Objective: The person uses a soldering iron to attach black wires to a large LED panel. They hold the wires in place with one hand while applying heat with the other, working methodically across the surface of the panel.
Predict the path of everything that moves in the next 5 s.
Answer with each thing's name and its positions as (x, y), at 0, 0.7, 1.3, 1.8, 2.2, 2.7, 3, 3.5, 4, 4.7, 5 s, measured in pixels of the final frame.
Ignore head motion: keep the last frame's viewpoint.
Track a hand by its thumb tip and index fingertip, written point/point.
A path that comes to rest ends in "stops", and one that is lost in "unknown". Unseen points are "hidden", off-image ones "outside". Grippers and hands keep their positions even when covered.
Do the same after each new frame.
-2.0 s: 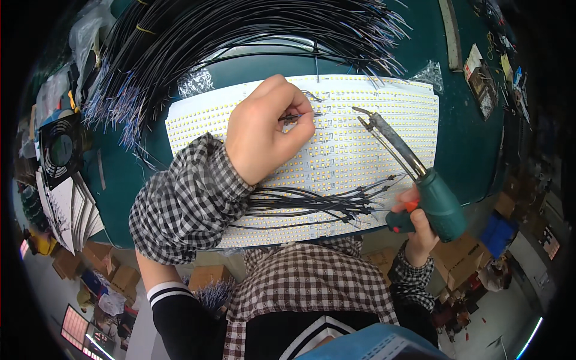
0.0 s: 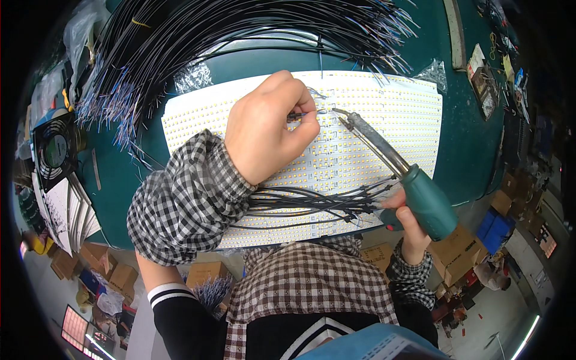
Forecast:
green soldering gun: (412, 178) (423, 180) (412, 179) (410, 177) (410, 176) (423, 182) (455, 191) (459, 193) (460, 189) (447, 189) (437, 189)
black wire: hidden (297, 116) (298, 116) (299, 116) (299, 116) (300, 117) (282, 124) (251, 137) (251, 137) hidden hidden
black wire: hidden hidden hidden hidden hidden hidden hidden (346, 194) (190, 155) (184, 146) (190, 139)
right hand: (386, 209)/(396, 190) (409, 209)/(402, 185) (396, 208)/(396, 191) (383, 209)/(395, 188) (383, 210)/(396, 185) (405, 209)/(401, 190) (442, 218)/(435, 188) (447, 220)/(443, 183) (448, 216)/(445, 181) (436, 218)/(429, 186) (424, 219)/(415, 192)

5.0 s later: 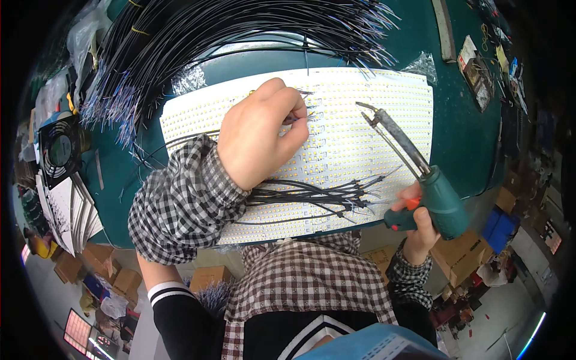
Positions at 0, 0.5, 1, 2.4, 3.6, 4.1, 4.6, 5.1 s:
green soldering gun: (432, 179) (409, 183) (402, 183) (412, 182) (400, 184) (410, 184) (401, 183) (401, 182)
right hand: (420, 210)/(411, 184) (390, 213)/(393, 194) (375, 215)/(389, 185) (398, 211)/(393, 191) (375, 215)/(390, 185) (388, 214)/(392, 193) (374, 214)/(388, 186) (374, 213)/(389, 185)

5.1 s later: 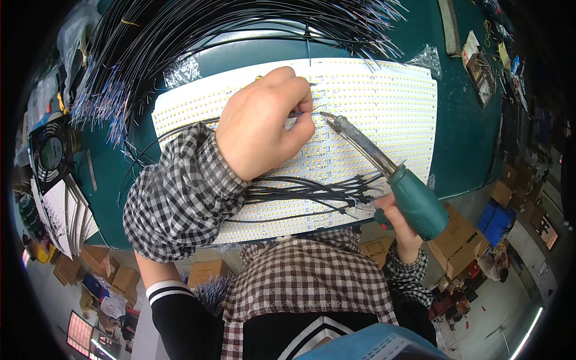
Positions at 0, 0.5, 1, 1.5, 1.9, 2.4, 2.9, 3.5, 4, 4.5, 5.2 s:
green soldering gun: (402, 177) (418, 180) (450, 184) (451, 189) (452, 185) (447, 183) (439, 185) (423, 186) (408, 189) stops
black wire: (186, 124) (187, 123) (191, 106) stops
black wire: hidden hidden hidden (334, 182) (283, 151) hidden hidden (297, 132) stops
black wire: hidden hidden hidden hidden (298, 164) (316, 162) stops
left hand: (300, 116)/(300, 107) (301, 116)/(301, 108) (311, 178)/(321, 170) (315, 197)/(320, 188) (272, 157)/(276, 151) (309, 159)/(310, 149) (299, 125)/(296, 121) (302, 127)/(301, 124) (303, 128)/(302, 125) (306, 132)/(301, 126) (303, 127)/(303, 124)
right hand: (375, 209)/(390, 180) (400, 211)/(401, 183) (437, 214)/(426, 189) (439, 217)/(430, 187) (439, 214)/(431, 186) (433, 213)/(429, 179) (422, 217)/(418, 187) (408, 218)/(401, 196) (382, 221)/(396, 190) (375, 218)/(390, 187) (377, 218)/(392, 189)

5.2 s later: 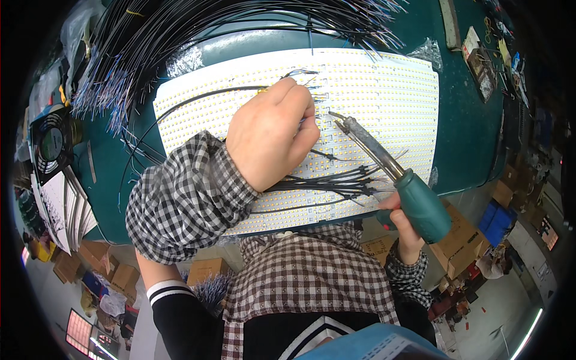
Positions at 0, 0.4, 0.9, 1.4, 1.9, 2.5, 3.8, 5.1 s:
green soldering gun: (408, 183) (418, 180) (412, 180) (405, 180) (403, 181) (415, 181) (442, 173) (432, 186)
black wire: (317, 152) (317, 152) (317, 152) (317, 152) (317, 152) (317, 152) hidden (287, 140)
right hand: (380, 213)/(394, 183) (403, 209)/(398, 181) (394, 210)/(394, 190) (379, 212)/(393, 183) (378, 211)/(392, 181) (401, 209)/(398, 189) (430, 201)/(430, 176) (417, 217)/(416, 183)

